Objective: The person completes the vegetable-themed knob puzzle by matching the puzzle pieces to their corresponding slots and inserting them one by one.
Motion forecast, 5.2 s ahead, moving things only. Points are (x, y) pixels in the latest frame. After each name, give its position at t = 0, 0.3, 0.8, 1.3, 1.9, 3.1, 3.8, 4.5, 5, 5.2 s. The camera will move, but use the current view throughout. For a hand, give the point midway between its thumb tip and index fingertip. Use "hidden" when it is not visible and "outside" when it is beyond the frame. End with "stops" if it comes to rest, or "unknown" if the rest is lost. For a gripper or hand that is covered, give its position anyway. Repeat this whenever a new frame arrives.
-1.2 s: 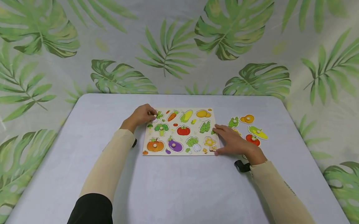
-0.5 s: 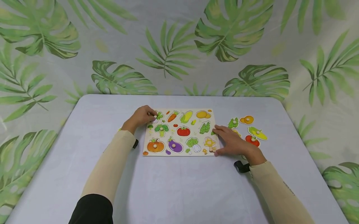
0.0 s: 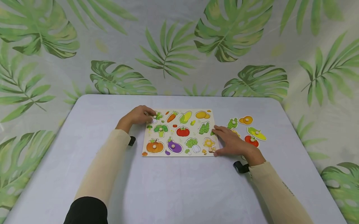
carrot puzzle piece: hidden (123, 134) (123, 134) (124, 134) (124, 134) (124, 134) (134, 128) (153, 122) (163, 117) (169, 117)
left hand: (156, 116) (147, 116) (133, 126) (128, 134) (128, 135) (128, 135) (137, 129) (156, 122) (166, 117) (171, 116)

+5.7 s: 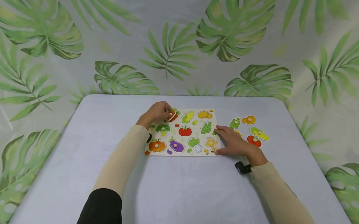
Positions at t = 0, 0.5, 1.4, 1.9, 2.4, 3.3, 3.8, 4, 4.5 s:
left hand: (174, 114) (176, 116) (176, 117) (176, 117) (172, 116) (157, 136) (154, 141) (156, 142) (156, 145)

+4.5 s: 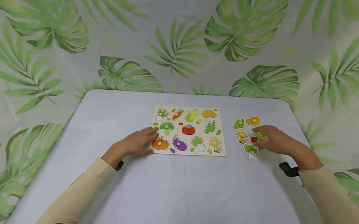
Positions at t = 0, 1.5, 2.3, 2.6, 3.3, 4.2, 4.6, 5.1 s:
orange potato puzzle piece: (253, 121) (252, 122) (253, 121) (252, 121) (252, 121) (251, 120) (250, 115) (243, 111)
right hand: (254, 137) (252, 120) (254, 121) (253, 121) (253, 121) (253, 119) (252, 115) (244, 111)

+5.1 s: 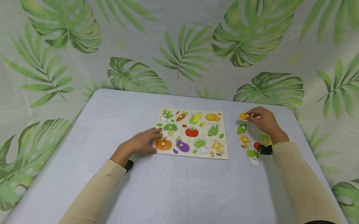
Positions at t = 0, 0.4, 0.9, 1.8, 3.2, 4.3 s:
orange potato puzzle piece: (246, 116) (238, 114) (224, 115) (212, 116) stops
right hand: (247, 116) (239, 114) (225, 114) (215, 116) (215, 116) (258, 135)

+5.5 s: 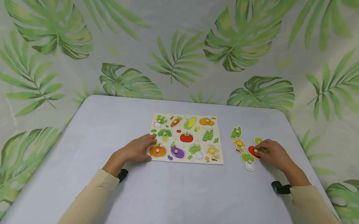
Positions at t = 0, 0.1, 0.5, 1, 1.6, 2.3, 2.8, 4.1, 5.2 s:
red tomato puzzle piece: (255, 152) (255, 152) (257, 148) (258, 146) (255, 145) (247, 137) (233, 131) (196, 135) (187, 137)
right hand: (257, 151) (256, 151) (257, 147) (258, 146) (256, 144) (248, 136) (234, 130) (197, 135) (188, 136)

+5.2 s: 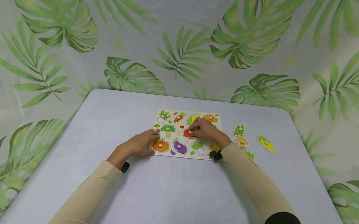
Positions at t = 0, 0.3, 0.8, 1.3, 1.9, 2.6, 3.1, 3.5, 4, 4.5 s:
right hand: (191, 132) (191, 132) (190, 132) (190, 132) (192, 130) (237, 134) (252, 154) (250, 161) stops

